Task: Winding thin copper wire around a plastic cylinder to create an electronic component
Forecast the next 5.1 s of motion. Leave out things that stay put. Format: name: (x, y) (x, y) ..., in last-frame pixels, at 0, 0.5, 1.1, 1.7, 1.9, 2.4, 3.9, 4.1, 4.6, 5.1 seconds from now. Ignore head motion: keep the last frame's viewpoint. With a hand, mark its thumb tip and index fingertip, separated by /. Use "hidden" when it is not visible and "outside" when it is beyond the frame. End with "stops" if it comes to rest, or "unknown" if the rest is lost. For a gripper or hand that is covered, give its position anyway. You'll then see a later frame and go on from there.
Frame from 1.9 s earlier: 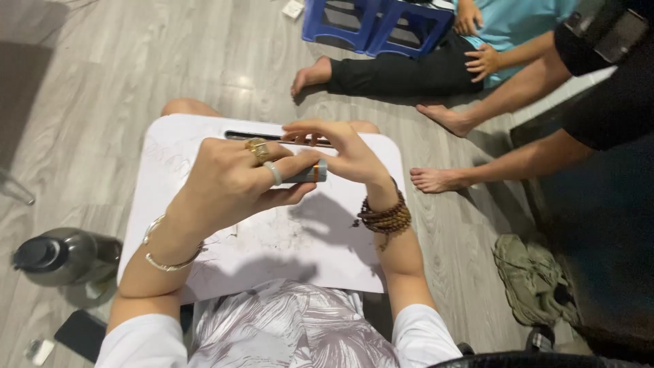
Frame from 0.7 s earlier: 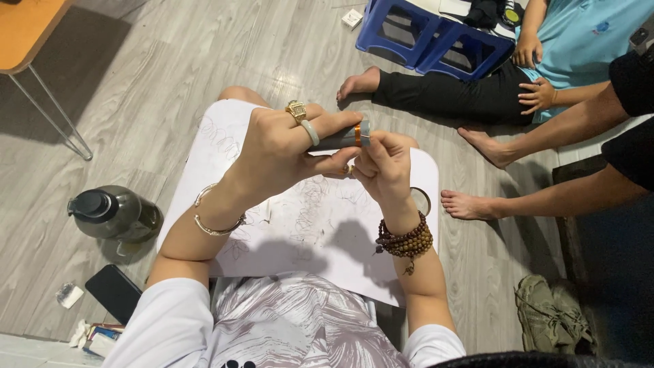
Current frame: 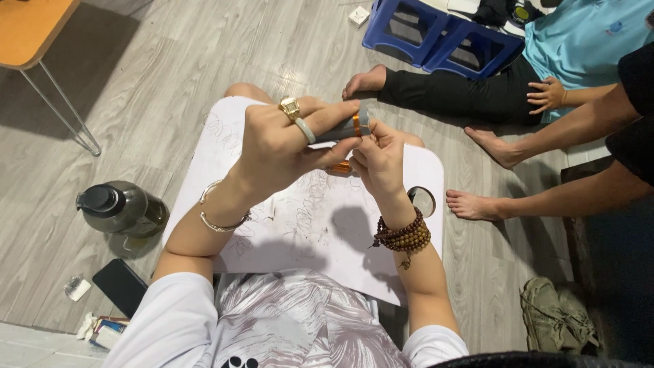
grey plastic tube with copper coil: (338, 127) (339, 143) (326, 150) (344, 143) (356, 145) (365, 146) (344, 123) (347, 124) (358, 161) (365, 181)
left hand: (357, 139)/(351, 106) (357, 157)/(356, 119) (346, 165)/(340, 127) (361, 152)/(362, 121) (366, 155)/(371, 124) (370, 149)/(380, 128) (359, 139)/(357, 106) (359, 136)/(361, 106) (365, 168)/(364, 146) (376, 190)/(372, 165)
right hand: (355, 135)/(357, 137) (348, 128)/(350, 129) (361, 121)/(361, 125) (384, 146)/(384, 109) (372, 162)/(386, 127) (376, 152)/(389, 134) (368, 144)/(366, 139) (372, 152)/(370, 150) (390, 157)/(389, 155) (386, 151)/(383, 151)

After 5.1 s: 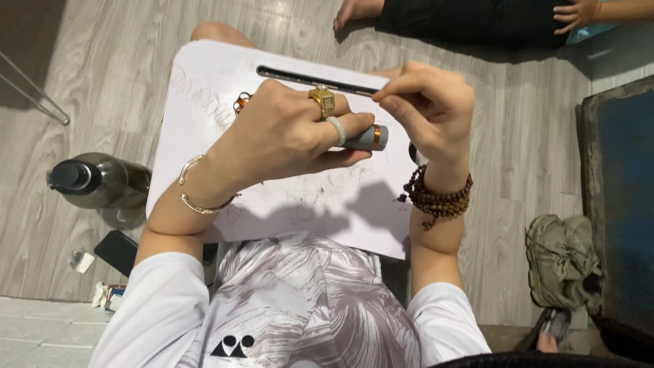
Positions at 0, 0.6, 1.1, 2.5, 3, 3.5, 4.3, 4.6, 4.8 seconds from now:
grey plastic tube with copper coil: (358, 138) (330, 102) (332, 67) (349, 153) (356, 155) (343, 131) (273, 72) (269, 71) (260, 67)
thin copper wire: hidden (359, 118) hidden (372, 133) hidden hidden (331, 91) stops
left hand: (372, 147)/(366, 117) (350, 119)/(350, 77) (331, 74)/(349, 37) (358, 161)/(345, 136) (362, 163)/(374, 130) (354, 149)/(364, 107) (311, 86)/(294, 34) (311, 87)/(286, 30) (302, 74)/(275, 23)
right hand: (383, 97)/(379, 97) (356, 90)/(347, 89) (351, 95)/(350, 97) (383, 119)/(375, 119) (372, 115)/(367, 119) (360, 109)/(367, 110) (340, 99)/(335, 97) (339, 102)/(334, 97) (341, 99)/(339, 89)

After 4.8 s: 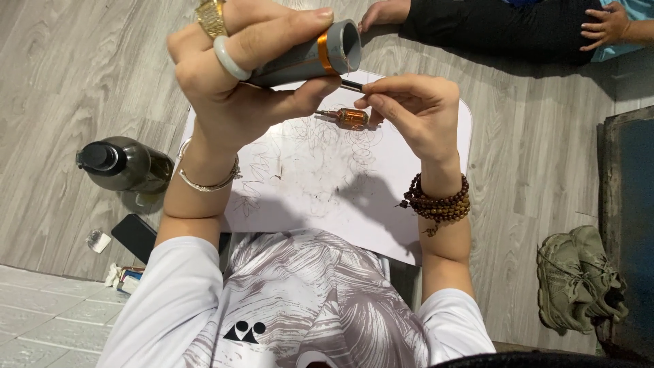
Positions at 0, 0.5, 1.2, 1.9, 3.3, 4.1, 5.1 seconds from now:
grey plastic tube with copper coil: (301, 60) (360, 97) (360, 108) (374, 158) (344, 31) (318, 24) (363, 142)
thin copper wire: (358, 88) (428, 66) hidden hidden (448, 23) (420, 47) (436, 104)
left hand: (340, 71)/(320, 19) (378, 116)/(392, 71) (372, 128)/(392, 85) (383, 186)/(404, 157) (347, 17)/(374, 9) (324, 4)/outside (369, 166)/(398, 129)
right hand: (368, 99)/(367, 89) (383, 94)/(391, 91) (379, 98)/(384, 93) (367, 127)/(370, 111) (478, 63)/(480, 67) (457, 96)/(463, 92) (396, 107)/(398, 101)

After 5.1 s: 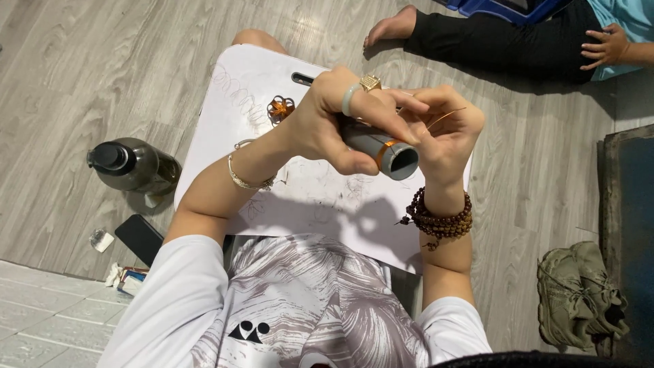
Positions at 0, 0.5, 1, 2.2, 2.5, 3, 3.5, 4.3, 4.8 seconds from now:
grey plastic tube with copper coil: (375, 148) (382, 111) (384, 118) (380, 138) (388, 140) (384, 131) (381, 143) (359, 108) (349, 95)
thin copper wire: (446, 114) (451, 99) hidden hidden hidden hidden hidden (395, 96) (401, 91)
left hand: (381, 171)/(409, 137) (386, 125)/(416, 99) (396, 136)/(418, 105) (392, 171)/(418, 132) (396, 167)/(418, 132) (393, 155)/(413, 119) (391, 166)/(414, 131) (374, 133)/(392, 103) (371, 117)/(382, 78)
right hand: (406, 116)/(408, 111) (414, 92)/(415, 91) (410, 100)/(417, 97) (403, 130)/(393, 125) (411, 131)/(408, 117) (414, 110)/(397, 108) (405, 104)/(396, 110) (392, 91)/(396, 99) (405, 83)/(404, 99)

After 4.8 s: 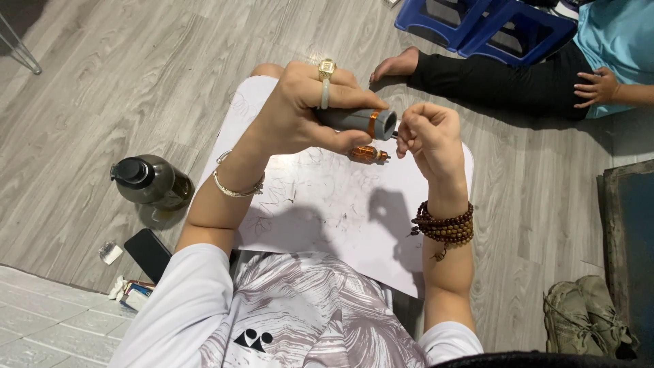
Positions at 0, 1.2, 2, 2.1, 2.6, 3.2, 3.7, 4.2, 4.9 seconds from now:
grey plastic tube with copper coil: (354, 121) (359, 107) (365, 130) (367, 133) (374, 135) (366, 127) (347, 116) (352, 121) (351, 108)
thin copper wire: (401, 121) (395, 123) hidden hidden hidden (404, 131) (384, 116) (392, 119) (385, 106)
left hand: (372, 140)/(382, 108) (382, 122)/(389, 89) (384, 154)/(395, 111) (384, 157)/(396, 115) (392, 155)/(402, 124) (390, 147)/(386, 116) (374, 130)/(368, 100) (380, 140)/(369, 108) (378, 121)/(374, 89)
right hand: (404, 115)/(404, 128) (396, 117)/(398, 125) (400, 105)/(400, 114) (400, 106)/(398, 112) (396, 137)/(394, 103) (386, 130)/(385, 117) (374, 115)/(375, 113) (375, 115)/(380, 110) (385, 107)/(382, 85)

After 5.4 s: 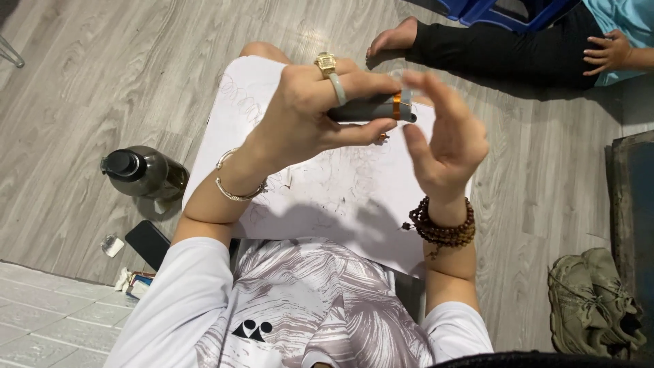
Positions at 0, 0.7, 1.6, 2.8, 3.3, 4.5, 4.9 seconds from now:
grey plastic tube with copper coil: (368, 107) (380, 110) (377, 97) (364, 120) (369, 146) (369, 98) (364, 79)
thin copper wire: (411, 103) (422, 107) hidden (392, 128) (395, 131) (390, 111) (386, 97)
left hand: (391, 125)/(395, 83) (390, 133)/(402, 87) (387, 121)/(399, 71) (377, 136)/(370, 108) (379, 158)/(377, 134) (381, 111)/(403, 66) (374, 88)/(395, 46)
right hand: (409, 121)/(431, 76) (408, 121)/(411, 108) (397, 104)/(397, 77) (400, 132)/(400, 126) (404, 131)/(403, 128) (388, 109)/(383, 110) (394, 103)/(387, 108)

